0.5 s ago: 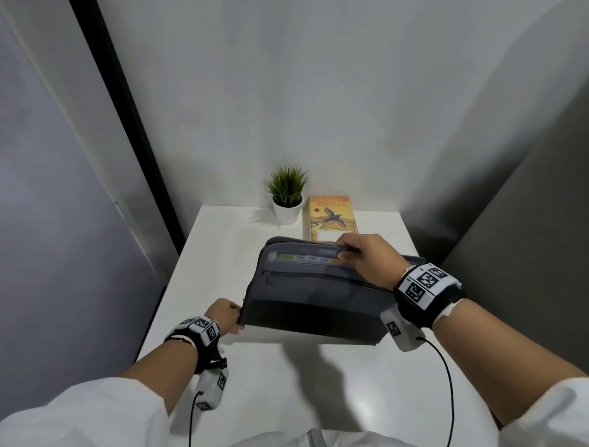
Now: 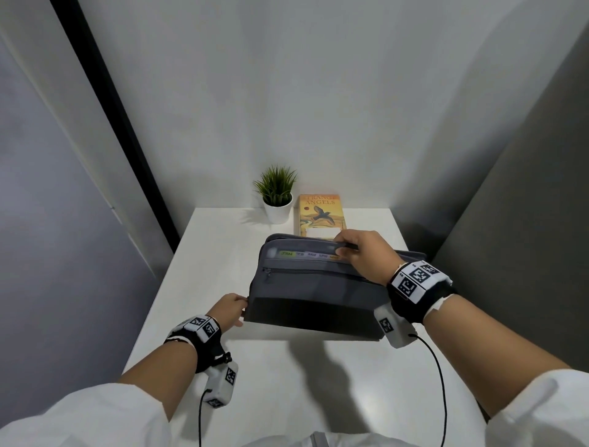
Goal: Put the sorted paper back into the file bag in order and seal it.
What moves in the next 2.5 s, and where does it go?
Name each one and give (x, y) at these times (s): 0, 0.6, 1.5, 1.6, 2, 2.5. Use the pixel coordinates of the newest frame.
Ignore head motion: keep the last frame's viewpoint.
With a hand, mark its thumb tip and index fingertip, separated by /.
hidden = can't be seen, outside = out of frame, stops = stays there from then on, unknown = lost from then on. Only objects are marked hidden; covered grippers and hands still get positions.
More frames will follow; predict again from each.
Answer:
gray and black zippered file bag: (325, 288) (333, 294) (325, 296) (329, 290) (326, 240) (322, 251)
left hand: (243, 306)/(251, 311) (247, 287)/(251, 287) (268, 300)/(261, 279) (273, 283)/(270, 269) (266, 216)/(263, 206) (256, 225)/(253, 226)
right hand: (339, 249)/(335, 248) (340, 256)/(334, 253) (294, 235)/(284, 250) (309, 228)/(299, 241) (436, 220)/(425, 226) (404, 246)/(381, 253)

